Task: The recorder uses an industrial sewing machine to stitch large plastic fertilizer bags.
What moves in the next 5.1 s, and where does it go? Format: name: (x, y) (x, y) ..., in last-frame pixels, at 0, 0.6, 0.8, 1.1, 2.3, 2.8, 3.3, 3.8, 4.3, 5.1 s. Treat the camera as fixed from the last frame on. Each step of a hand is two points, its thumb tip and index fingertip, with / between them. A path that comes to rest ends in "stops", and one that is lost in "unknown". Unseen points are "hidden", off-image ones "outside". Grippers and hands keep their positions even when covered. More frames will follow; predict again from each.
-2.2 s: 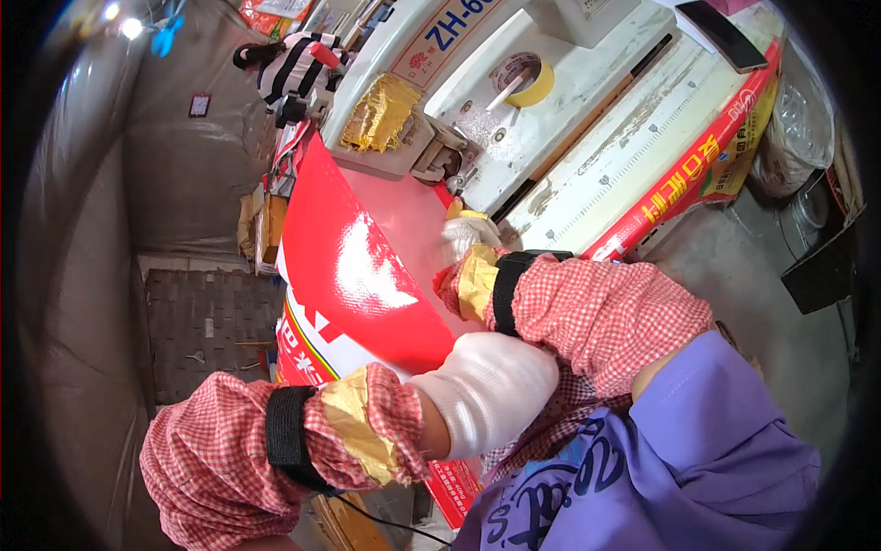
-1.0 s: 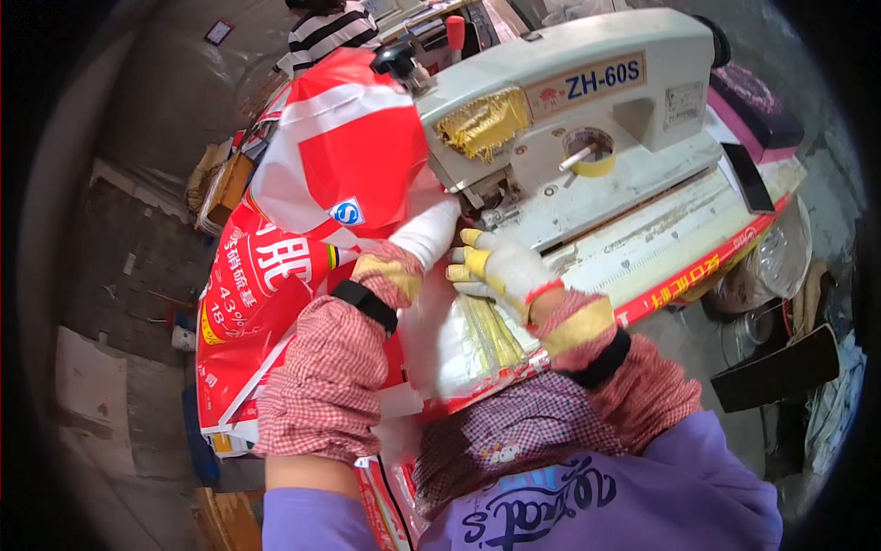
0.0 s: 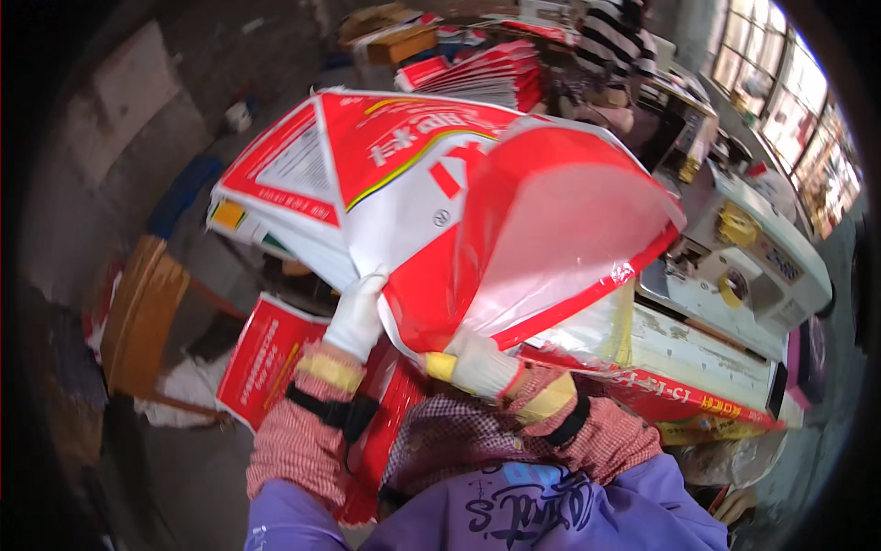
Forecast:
red and white LUXI fertilizer bag: (461, 207) (254, 339) (252, 373) (304, 401) (379, 401) stops
red and white LUXI fertilizer bag: (289, 172) (289, 172) (289, 172) (289, 172) (289, 172) (458, 179) (448, 162) (441, 180) (457, 182) (442, 236)
left hand: (393, 280)/(394, 267) (194, 414)/(204, 407) (259, 478)/(268, 482) (336, 505)/(332, 510) (538, 302)/(534, 280) (554, 263)/(550, 254) (519, 173)/(526, 181) (494, 294)/(494, 286) (530, 285)/(543, 274) (607, 127)/(602, 127)
right hand: (425, 361)/(427, 362) (439, 274)/(431, 264) (388, 325)/(372, 299) (418, 350)/(409, 333) (442, 413)/(439, 411) (596, 255)/(605, 251) (587, 272)/(587, 277) (475, 293)/(470, 282) (553, 184)/(551, 175) (483, 238)/(476, 222)

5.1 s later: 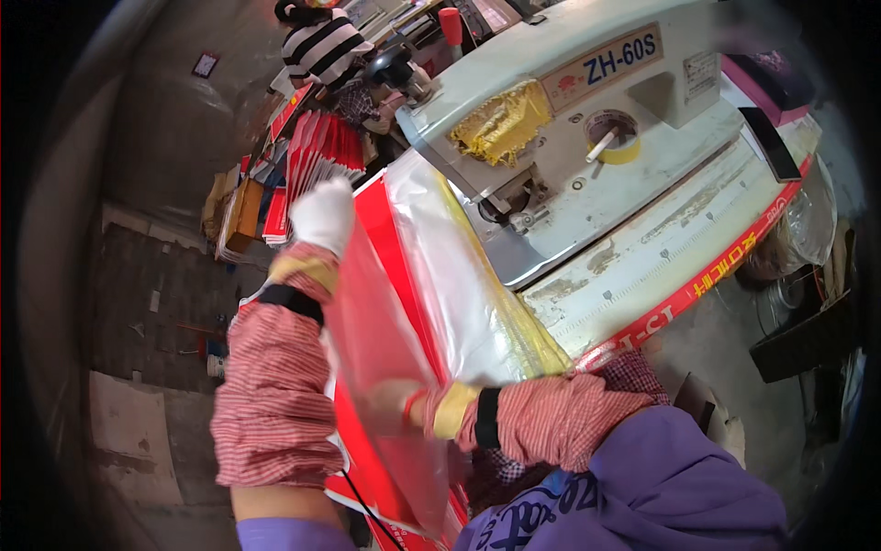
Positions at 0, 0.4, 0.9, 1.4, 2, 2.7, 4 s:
red and white LUXI fertilizer bag: (372, 372) (363, 352) (373, 358) (407, 370) (449, 376) (453, 333) (384, 288)
left hand: (337, 194)/(337, 196) (222, 136)/(210, 149) (260, 133)/(249, 135) (377, 137)/(371, 135) (470, 210)/(473, 204) (383, 121)/(385, 106) (518, 474)/(561, 430)
right hand: (364, 388)/(355, 376) (487, 395)/(478, 370) (485, 384)/(479, 336) (456, 395)/(450, 368) (617, 398)/(616, 385) (521, 272)/(506, 258) (548, 337)/(549, 328)

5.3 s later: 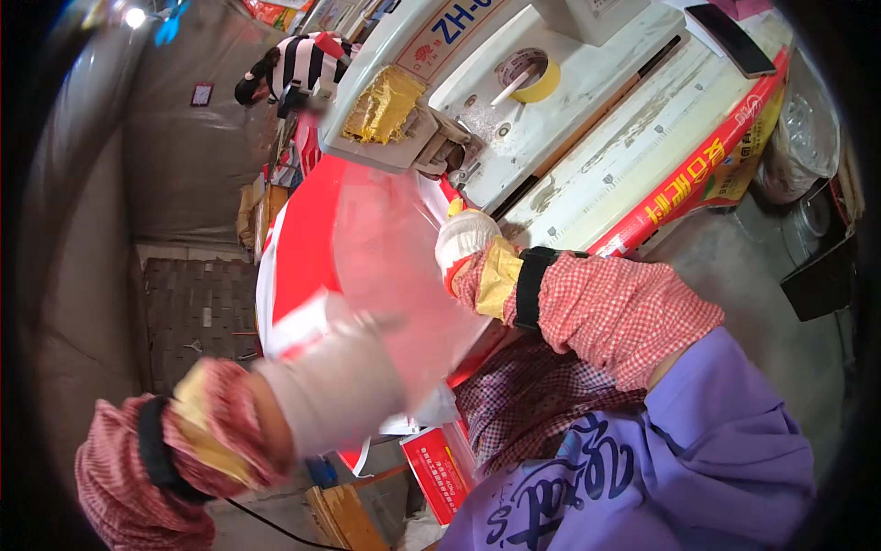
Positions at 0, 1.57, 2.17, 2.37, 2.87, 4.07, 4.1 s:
red and white LUXI fertilizer bag: (351, 269) (335, 239) (311, 332) (338, 366) (367, 432) (468, 469) (468, 469)
left hand: (356, 408)/(351, 398) (412, 206)/(412, 203) (285, 451)/(293, 443) (353, 465)/(375, 447) (357, 521)/(365, 508) (528, 527)/(533, 525) (526, 528)/(532, 526)
right hand: (454, 249)/(456, 234) (431, 229)/(427, 204) (379, 387)/(392, 368) (396, 471)/(393, 455) (395, 315)/(398, 324) (467, 393)/(474, 386) (467, 391)/(475, 384)

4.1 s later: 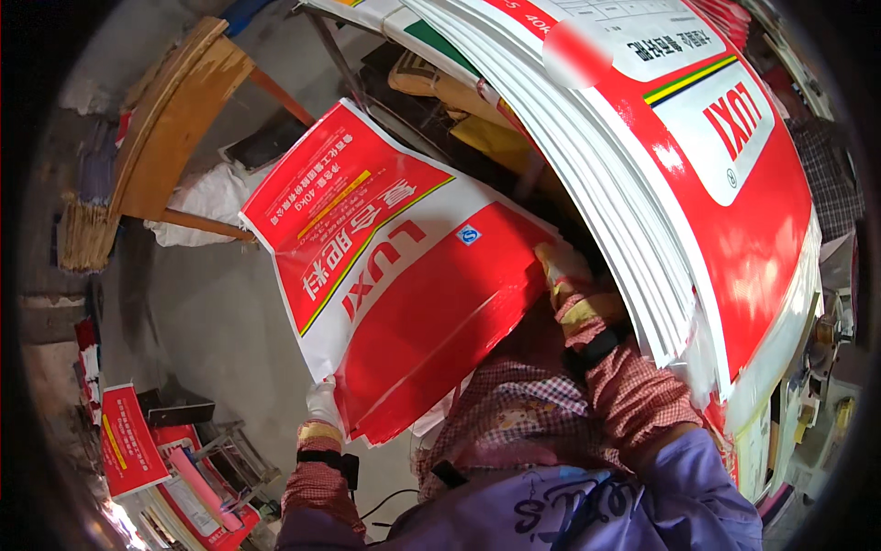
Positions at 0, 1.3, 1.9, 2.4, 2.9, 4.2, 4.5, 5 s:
red and white LUXI fertilizer bag: (392, 269) (494, 354) stops
red and white LUXI fertilizer bag: (695, 96) (695, 96) (695, 96) (710, 101) (703, 96) (618, 141) (608, 154) (643, 132)
left hand: (331, 376)/(335, 377) (393, 291)/(378, 278) (777, 339)/(792, 306) (753, 313)/(753, 297) (794, 318)/(779, 318) (827, 336)/(844, 339) (816, 317)/(816, 316) unknown
right hand: (535, 248)/(540, 252) (589, 308)/(581, 302) (647, 446)/(647, 422) (784, 388)/(775, 370) (777, 333)/(767, 324) (777, 246)/(790, 222) (804, 287)/(764, 277) (752, 302)/(701, 291)

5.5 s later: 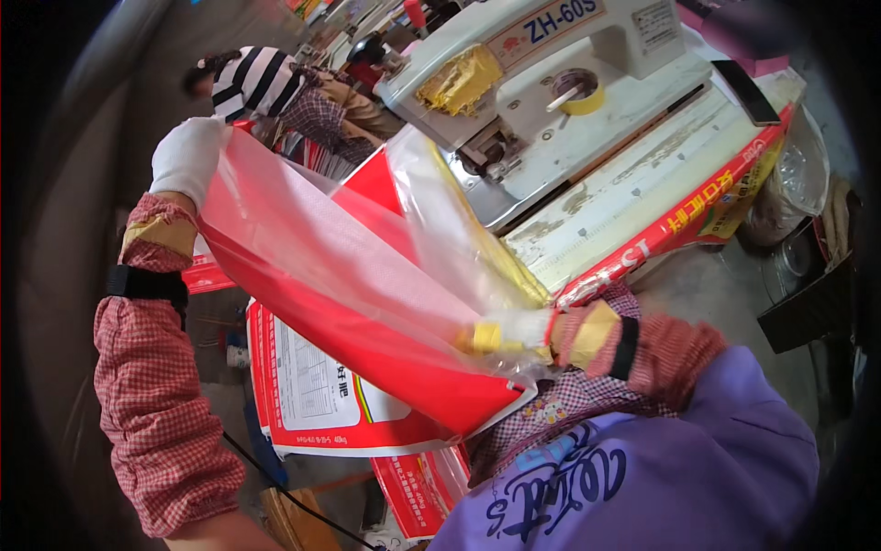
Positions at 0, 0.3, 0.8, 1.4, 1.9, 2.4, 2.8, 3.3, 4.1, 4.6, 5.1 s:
red and white LUXI fertilizer bag: (358, 310) (374, 314) (366, 313) (445, 320) (443, 319) (443, 301) (422, 277) (406, 233) (430, 275) (415, 235) (397, 269)
left hand: (227, 127)/(215, 134) (247, 121)/(235, 129) (250, 103)/(246, 113) (440, 174)/(444, 171) (455, 166)/(457, 160) (414, 135)/(409, 135) (413, 164)/(408, 161) (499, 299)/(486, 272) (496, 462)/(491, 445) (507, 387)/(485, 367) (559, 433)/(538, 411)
right hand: (461, 352)/(476, 362) (493, 252)/(507, 195) (443, 315)/(450, 303) (598, 357)/(586, 347) (604, 349)/(604, 341) (535, 286)/(540, 277) (503, 208)/(494, 201) (493, 210)/(492, 202) (528, 281)/(532, 275) (477, 232)/(482, 202) (487, 219)/(494, 208)

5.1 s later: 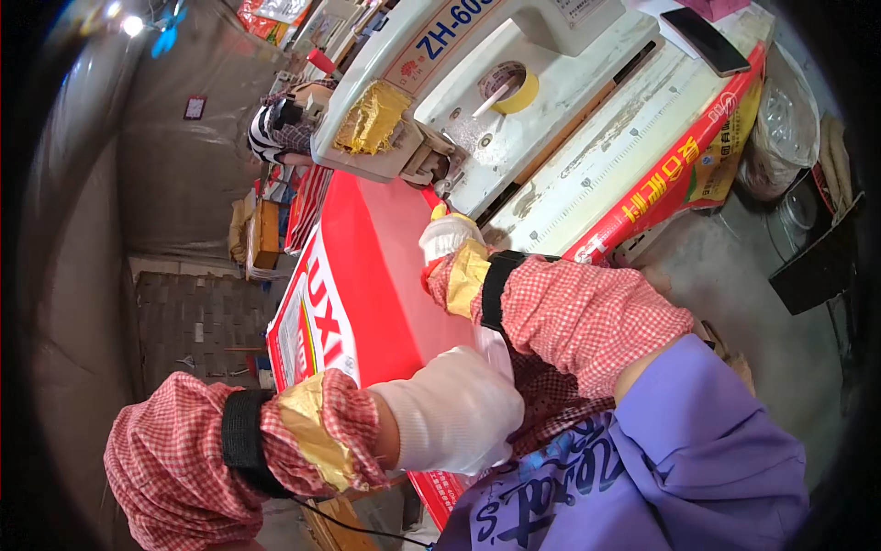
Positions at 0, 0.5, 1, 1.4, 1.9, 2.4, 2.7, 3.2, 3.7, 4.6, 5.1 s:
red and white LUXI fertilizer bag: (365, 296) (358, 240) (334, 265) (311, 244) (278, 304) (318, 392) (319, 426) (372, 514) (442, 487) (366, 473) (366, 473)
left hand: (498, 443)/(480, 422) (425, 324)/(429, 309) (481, 350)/(478, 347) (412, 200)/(412, 200) (236, 395)/(232, 387) (372, 477)/(384, 460) (379, 490)/(387, 479) outside (560, 538)/(560, 539) (383, 421)/(375, 417) (421, 302)/(410, 294)
right hand: (454, 230)/(459, 218) (443, 241)/(448, 236) (452, 233)/(455, 219) (437, 246)/(430, 228) (374, 315)/(372, 297) (413, 430)/(424, 441) (376, 220)/(387, 250) (343, 444)/(348, 446) (433, 410)/(442, 411) (462, 455)/(464, 446) (433, 313)/(431, 306)

